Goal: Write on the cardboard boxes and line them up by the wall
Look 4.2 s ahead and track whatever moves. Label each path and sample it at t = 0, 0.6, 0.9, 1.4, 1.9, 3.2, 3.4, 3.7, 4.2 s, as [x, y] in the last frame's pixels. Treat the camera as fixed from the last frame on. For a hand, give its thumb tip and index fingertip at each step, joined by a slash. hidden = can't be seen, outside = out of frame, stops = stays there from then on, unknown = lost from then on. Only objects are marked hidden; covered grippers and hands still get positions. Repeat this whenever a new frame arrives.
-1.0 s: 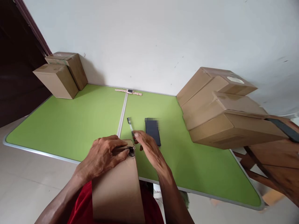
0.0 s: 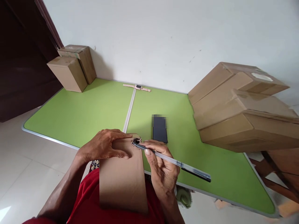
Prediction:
long plain cardboard box: [123, 175] [123, 174] [122, 175] [121, 171] [120, 174] [108, 180] [119, 180] [122, 176] [121, 175]
black and white pen: [172, 161] [182, 152] [148, 115] [135, 119] stops
smartphone: [160, 129] [160, 129] [160, 129] [160, 129] [159, 127] [124, 180] [151, 164] [163, 112] [154, 113]
left hand: [128, 156]/[137, 136] [128, 156]/[135, 136] [127, 155]/[134, 136] [125, 153]/[133, 136] [125, 153]/[132, 136] [124, 149]/[121, 145] [125, 149]/[129, 139] [128, 152]/[130, 135] [128, 152]/[131, 135]
right hand: [147, 149]/[144, 147] [159, 147]/[156, 151] [143, 118]/[144, 125] [142, 123]/[147, 123] [153, 133]/[157, 133] [146, 161]/[115, 169] [172, 149]/[135, 156] [172, 108]/[159, 110] [158, 108]/[154, 110]

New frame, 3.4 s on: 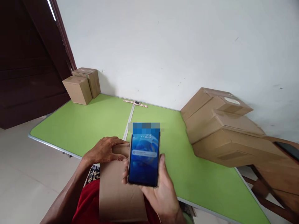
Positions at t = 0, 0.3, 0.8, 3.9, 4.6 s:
small plain cardboard box: [78, 90] [78, 90] [78, 90] [78, 90] [84, 99]
smartphone: [144, 156] [157, 125] [150, 126] stops
left hand: [124, 156]/[128, 147] [126, 159]/[129, 144] [127, 159]/[130, 144] [89, 97]/[91, 99] [62, 101]/[78, 104]
right hand: [162, 152]/[133, 158] [165, 122]/[154, 123] [154, 122]/[151, 124] [112, 133]/[112, 135] [100, 99]/[96, 101]

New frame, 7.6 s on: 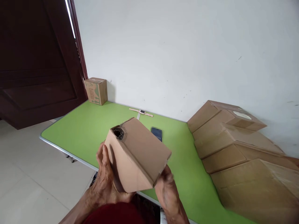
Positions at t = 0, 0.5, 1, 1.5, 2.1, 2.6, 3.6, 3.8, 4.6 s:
small plain cardboard box: [136, 154] [144, 196] [128, 222] outside outside [124, 208] [111, 210] [111, 216] [110, 223]
black and white pen: [138, 140] [138, 140] [138, 140] [138, 140] [138, 140] [138, 140] [153, 144] [206, 204] outside
left hand: [132, 186]/[103, 145] outside/[124, 164] [110, 199]/[130, 165] [125, 215]/[142, 197] [124, 205]/[119, 206] [123, 200]/[114, 207] [124, 196]/[129, 187] [124, 202]/[129, 187] outside/[127, 189]

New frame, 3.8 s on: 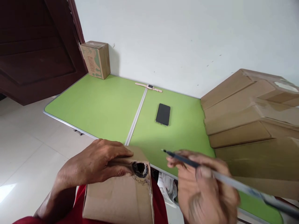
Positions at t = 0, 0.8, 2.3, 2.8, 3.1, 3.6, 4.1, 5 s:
small plain cardboard box: [119, 190] [118, 193] hidden hidden hidden [143, 134] [132, 142] [143, 140]
black and white pen: [229, 181] [173, 201] [151, 122] stops
smartphone: [163, 114] [163, 114] [163, 114] [165, 112] [165, 115] [209, 139] [174, 162] [223, 156]
left hand: [131, 172]/[135, 159] [130, 191]/[133, 160] unknown
right hand: [192, 160]/[187, 158] [150, 184]/[146, 182] [158, 113]/[167, 114] [156, 116]/[169, 116] [164, 115]/[165, 117] [213, 136]/[198, 127] [194, 145]/[146, 146] [260, 151]/[195, 136]

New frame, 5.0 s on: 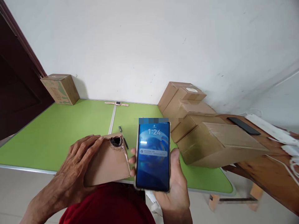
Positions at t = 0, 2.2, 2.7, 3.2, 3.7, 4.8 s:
small plain cardboard box: [107, 161] outside [257, 184] hidden hidden hidden
green-printed coconut carton: [61, 89] [61, 89] [61, 89] [61, 89] [61, 89] [65, 96]
smartphone: [153, 156] [135, 129] stops
left hand: [102, 175]/[103, 139] [222, 178]/[236, 208] [184, 162]/[196, 188] [115, 145]/[125, 152] [61, 110]/[63, 113] [54, 113]/[66, 114]
right hand: [173, 143]/[140, 144] outside [218, 181]/[274, 199] unknown

